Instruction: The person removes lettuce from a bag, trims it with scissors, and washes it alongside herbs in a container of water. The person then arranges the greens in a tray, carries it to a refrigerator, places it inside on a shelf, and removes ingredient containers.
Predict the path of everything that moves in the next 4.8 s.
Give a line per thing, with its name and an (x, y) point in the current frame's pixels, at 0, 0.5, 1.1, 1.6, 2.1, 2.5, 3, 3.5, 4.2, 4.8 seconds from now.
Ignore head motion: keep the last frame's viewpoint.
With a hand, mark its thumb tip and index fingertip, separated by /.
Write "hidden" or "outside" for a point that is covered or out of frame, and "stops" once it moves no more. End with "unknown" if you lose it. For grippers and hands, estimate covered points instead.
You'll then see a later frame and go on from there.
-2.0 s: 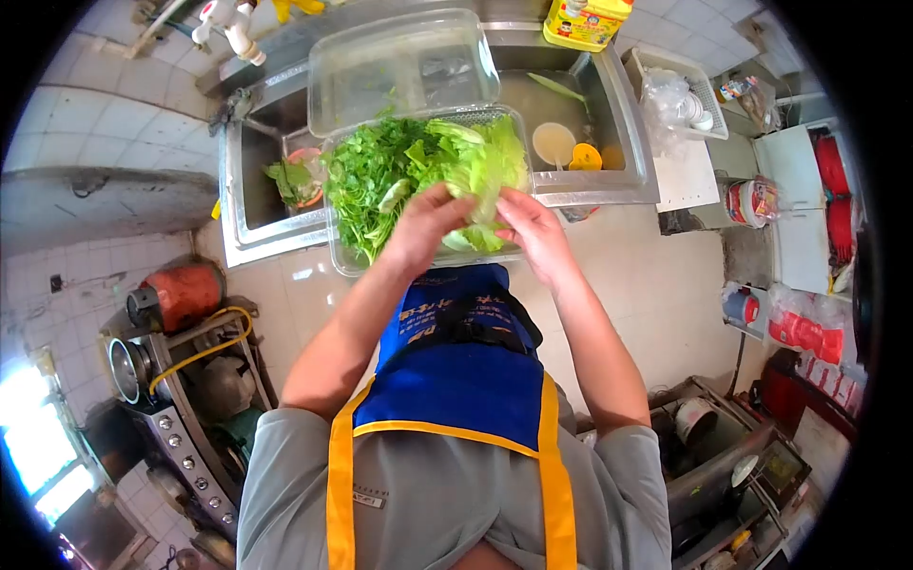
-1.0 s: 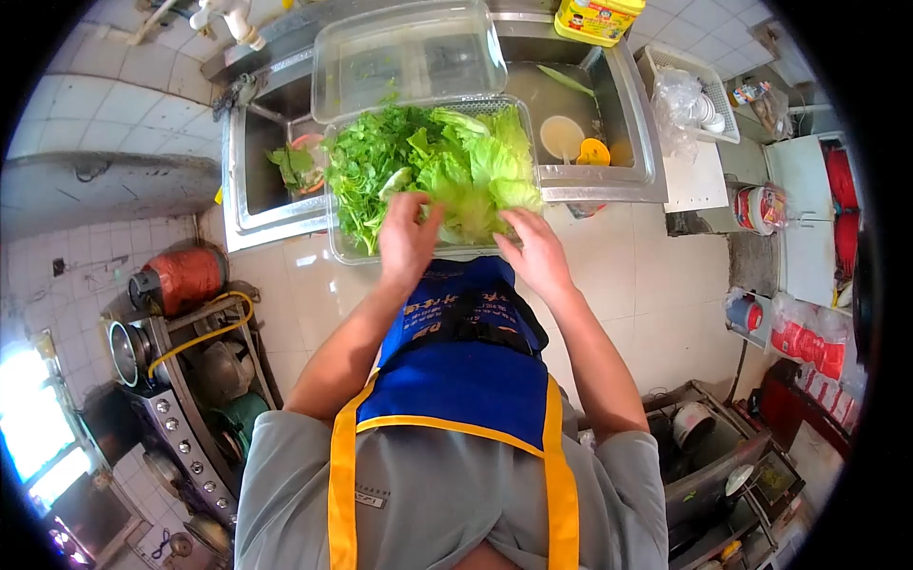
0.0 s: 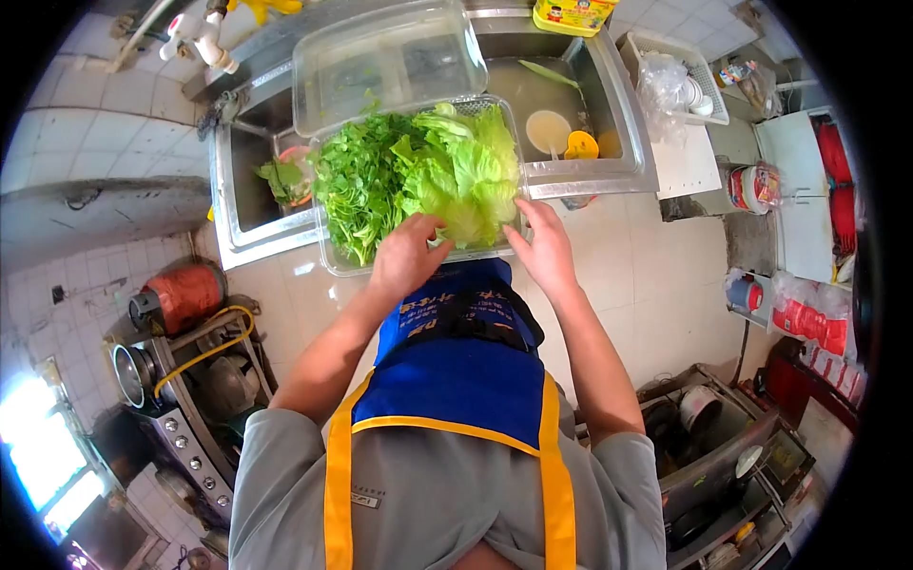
pile of lettuce leaves: (461, 171) (464, 179) (457, 175) (427, 159) (441, 165) (436, 157) (428, 169) stops
bunch of cilantro: (359, 182) (359, 182) (339, 176) (328, 169) (328, 170) (334, 173) (334, 173) (333, 177) (336, 183) (316, 183)
left hand: (448, 242)/(441, 226) (337, 230)/(323, 218) (340, 140)/(333, 117) (330, 212)/(322, 192) (386, 227)/(375, 213) (404, 206)/(395, 207) (376, 235)/(367, 220) (351, 202)/(335, 200) (343, 220)/(321, 189) (361, 240)/(352, 233)
right hand: (511, 229)/(522, 200) (534, 209)/(541, 194) (526, 183)/(522, 183) (466, 203)/(462, 195) (433, 196)/(434, 187) (453, 191)/(445, 186) (400, 229)/(395, 224) (378, 195)/(396, 187) (398, 206)/(405, 190) (381, 231)/(382, 199)

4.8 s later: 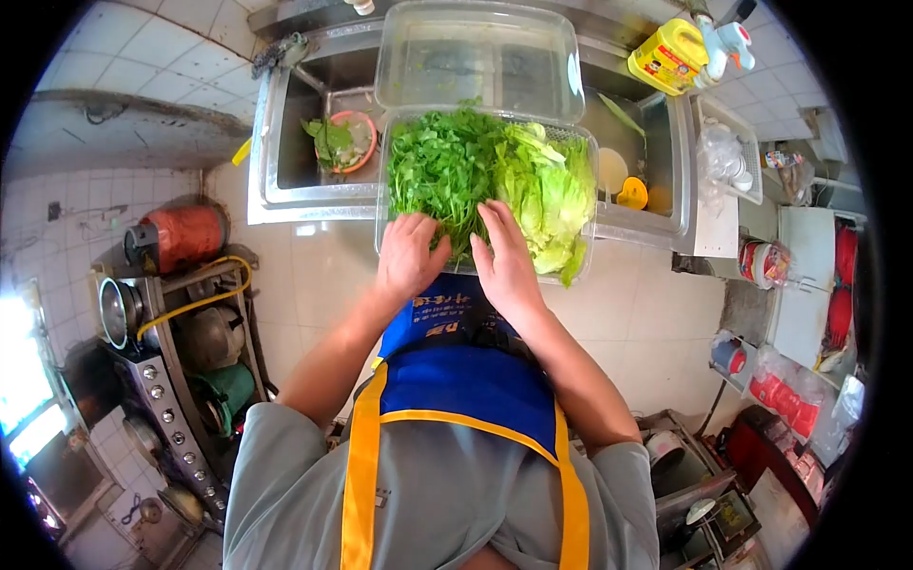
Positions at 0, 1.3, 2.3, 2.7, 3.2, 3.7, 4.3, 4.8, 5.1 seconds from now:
clear plastic tray with drain insert: (486, 195) (516, 197) (614, 302) (677, 377) (721, 363) (770, 345) (796, 308) (814, 272) (830, 250)
pile of lettuce leaves: (545, 197) (569, 201) (657, 330) (695, 394) (731, 387) (777, 365) (804, 323) (822, 285) (839, 259)
bunch of cilantro: (441, 175) (484, 176) (633, 313) (692, 399) (747, 363) (791, 340) (812, 304) (828, 267) (844, 246)
left hand: (444, 240)/(436, 230) (403, 172)/(407, 171) (553, 233)/(554, 229) (657, 326)/(649, 319) (716, 303)/(708, 300) (769, 299)/(763, 296) (791, 277)/(785, 271) (809, 244)/(803, 239) (826, 233)/(820, 225)
right hand: (477, 239)/(486, 207) (611, 219)/(596, 213) (671, 349)/(662, 330) (709, 413)/(704, 391) (733, 404)/(730, 394) (773, 382)/(771, 374) (803, 340)/(801, 333) (823, 294)/(817, 288) (841, 269)/(835, 261)

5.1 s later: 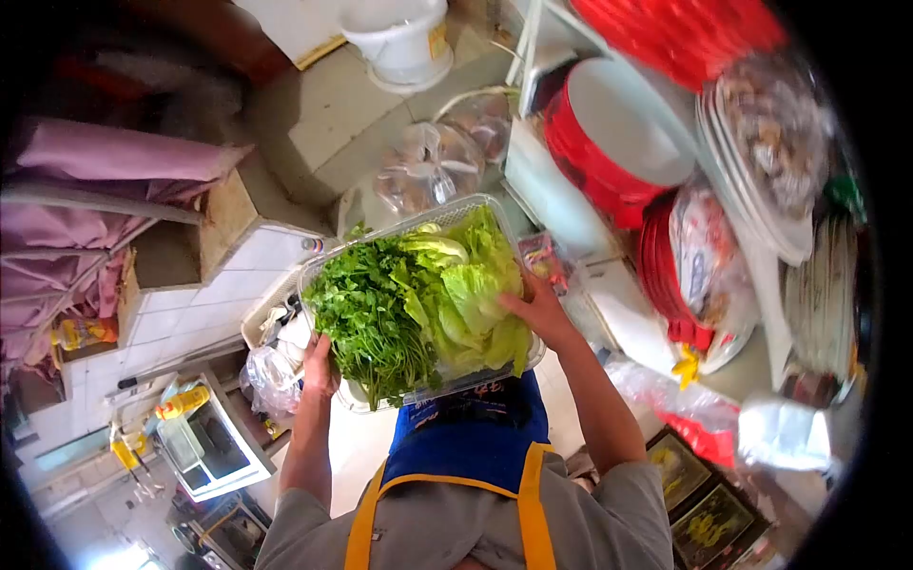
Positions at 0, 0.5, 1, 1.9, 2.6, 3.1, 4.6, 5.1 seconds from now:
clear plastic tray with drain insert: (421, 302) (379, 201) (304, 79) (328, 17) (324, 10) (311, 9) outside outside
pile of lettuce leaves: (466, 289) (443, 180) (384, 42) outside outside outside outside outside
bunch of cilantro: (368, 315) (316, 225) (239, 107) (261, 34) (258, 24) (249, 21) (230, 9) (221, 6)
left hand: (329, 335)/(331, 317) (274, 266)/(280, 250) (192, 157)/(200, 150) (209, 82)/(210, 89) (204, 67)/(206, 75) (194, 63)/(198, 73) (175, 38)/(183, 46) (165, 30)/(176, 42)
right hand: (499, 298)/(509, 262) (485, 151)/(494, 133) (433, 8)/(449, 23) outside outside outside outside outside

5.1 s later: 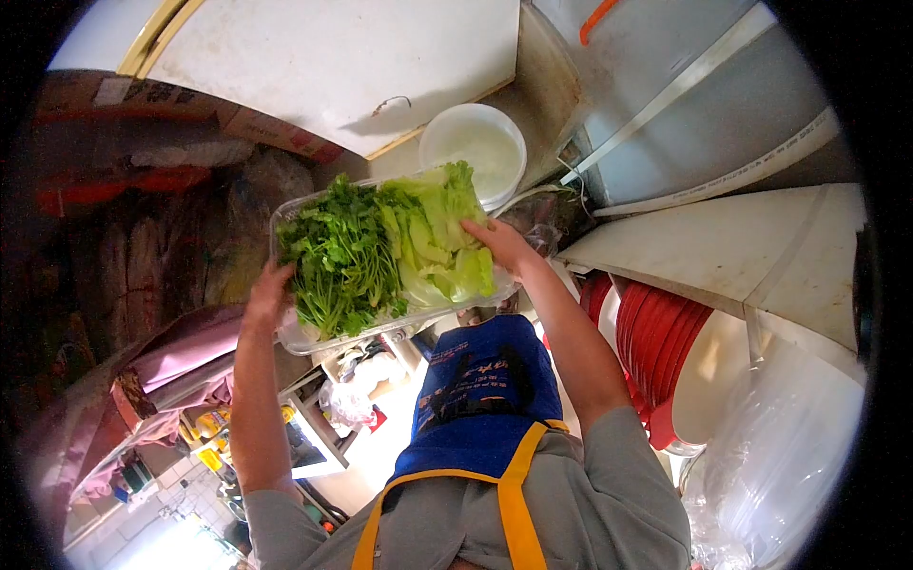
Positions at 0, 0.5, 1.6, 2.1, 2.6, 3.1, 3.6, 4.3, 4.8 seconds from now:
clear plastic tray with drain insert: (388, 258) (384, 250) (371, 237) (365, 230) (361, 225) (384, 224) (404, 271) (410, 342) (396, 353)
pile of lettuce leaves: (435, 238) (437, 232) (431, 225) (430, 221) (428, 218) (445, 210) (429, 242) (419, 314) (400, 322)
bunch of cilantro: (340, 259) (336, 247) (326, 230) (320, 222) (318, 216) (338, 216) (363, 296) (384, 375) (378, 381)
small pale lettuce heart piece: hidden hidden (485, 127) (485, 127) (485, 127) (485, 127) (454, 140) (441, 146) (397, 257)
left hand: (291, 265)/(292, 251) (284, 250)/(286, 239) (276, 227)/(283, 222) (268, 214)/(273, 212) (269, 205)/(273, 205) (285, 213)/(285, 211) (337, 329)/(337, 326) (370, 406)/(369, 398) (367, 408)/(366, 406)
right hand: (465, 222)/(460, 226) (466, 214)/(458, 222) (464, 209)/(451, 219) (464, 206)/(445, 216) (460, 205)/(441, 213) (476, 195)/(463, 202) (465, 172)/(465, 184) (465, 150)/(467, 142) (423, 155)/(416, 143)

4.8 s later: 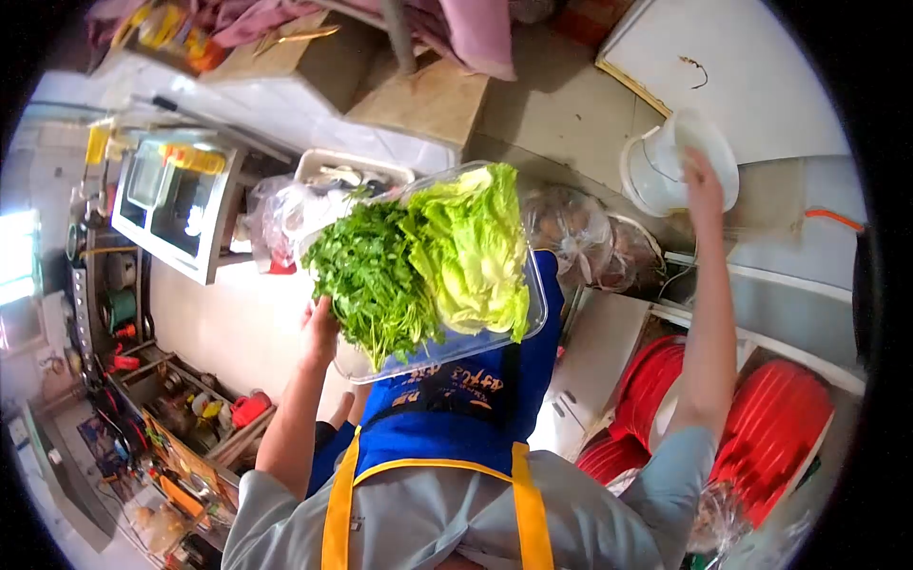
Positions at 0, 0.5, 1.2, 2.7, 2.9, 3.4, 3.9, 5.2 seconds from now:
clear plastic tray with drain insert: (425, 274) (405, 292) (381, 296) (185, 305) (178, 278) (176, 235) (165, 240) (135, 226)
pile of lettuce leaves: (468, 249) (448, 288) (420, 276) (171, 292) (172, 256) (176, 213) (148, 226) (119, 204)
bunch of cilantro: (371, 281) (360, 299) (339, 321) (181, 332) (173, 303) (170, 249) (169, 247) (146, 242)
small pale lettuce heart piece: (578, 197) (357, 283) (313, 344) hidden (101, 298) (116, 223) (162, 196) hidden
left hand: (326, 298)/(327, 292) (317, 315)/(319, 298) (312, 342)/(312, 326) (156, 296)/(144, 275) (167, 254)/(159, 227) (175, 222)/(179, 187) (129, 244)/(129, 208) (106, 204)/(114, 163)
right hand: (684, 166)/(683, 152) (448, 261)/(447, 217) (454, 368)/(450, 342) (207, 319)/(208, 304) (198, 292)/(201, 276) (174, 266)/(192, 247) (135, 285)/(155, 279) (102, 248)/(117, 243)

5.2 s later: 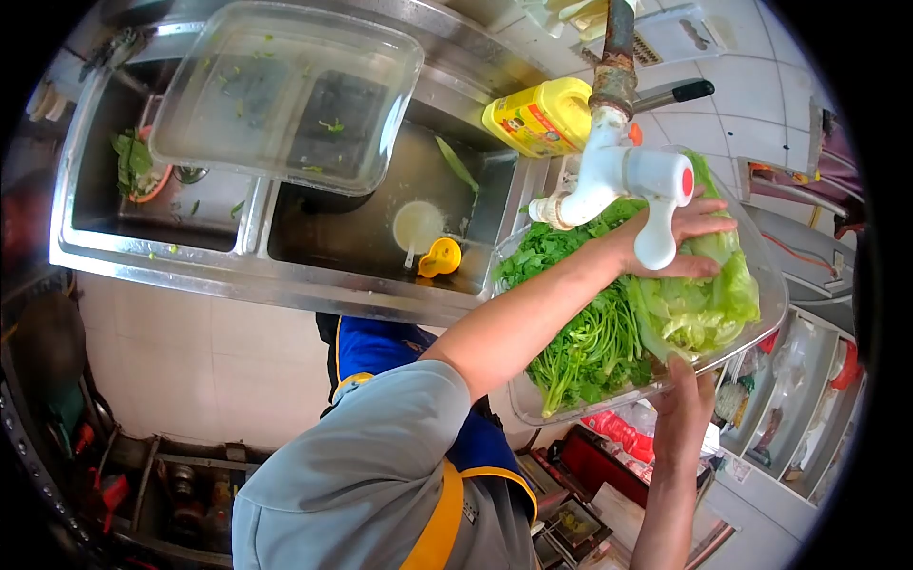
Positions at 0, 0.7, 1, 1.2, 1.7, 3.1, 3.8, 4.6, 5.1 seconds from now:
clear plastic tray with drain insert: (635, 299) (627, 295) (624, 291) (624, 290) (621, 288) (565, 320) (571, 402) (566, 422) (572, 448)
pile of lettuce leaves: (688, 278) (678, 278) (675, 275) (673, 274) (669, 273) (606, 323) (585, 405) (571, 443) (571, 465)
bunch of cilantro: (575, 313) (567, 315) (567, 313) (568, 312) (566, 311) (521, 323) (570, 405) (572, 399) (581, 428)
small pale lettuce heart piece: hidden hidden hidden hidden hidden hidden hidden (577, 426) (578, 452)
left hand: (711, 287)/(729, 226) (699, 270)/(713, 218) (697, 256)/(702, 231) (698, 257)/(702, 222) (689, 260)/(701, 216) (649, 299)/(677, 277) (595, 404)/(602, 402) (580, 341)/(572, 342) (579, 405)/(570, 403)
right hand: (679, 360)/(683, 339) (673, 349)/(676, 331) (672, 343)/(674, 328) (672, 342)/(674, 326) (669, 337)/(671, 324) (577, 391)/(574, 370) (550, 435)/(549, 420) (546, 456)/(541, 450) (553, 473)/(550, 468)

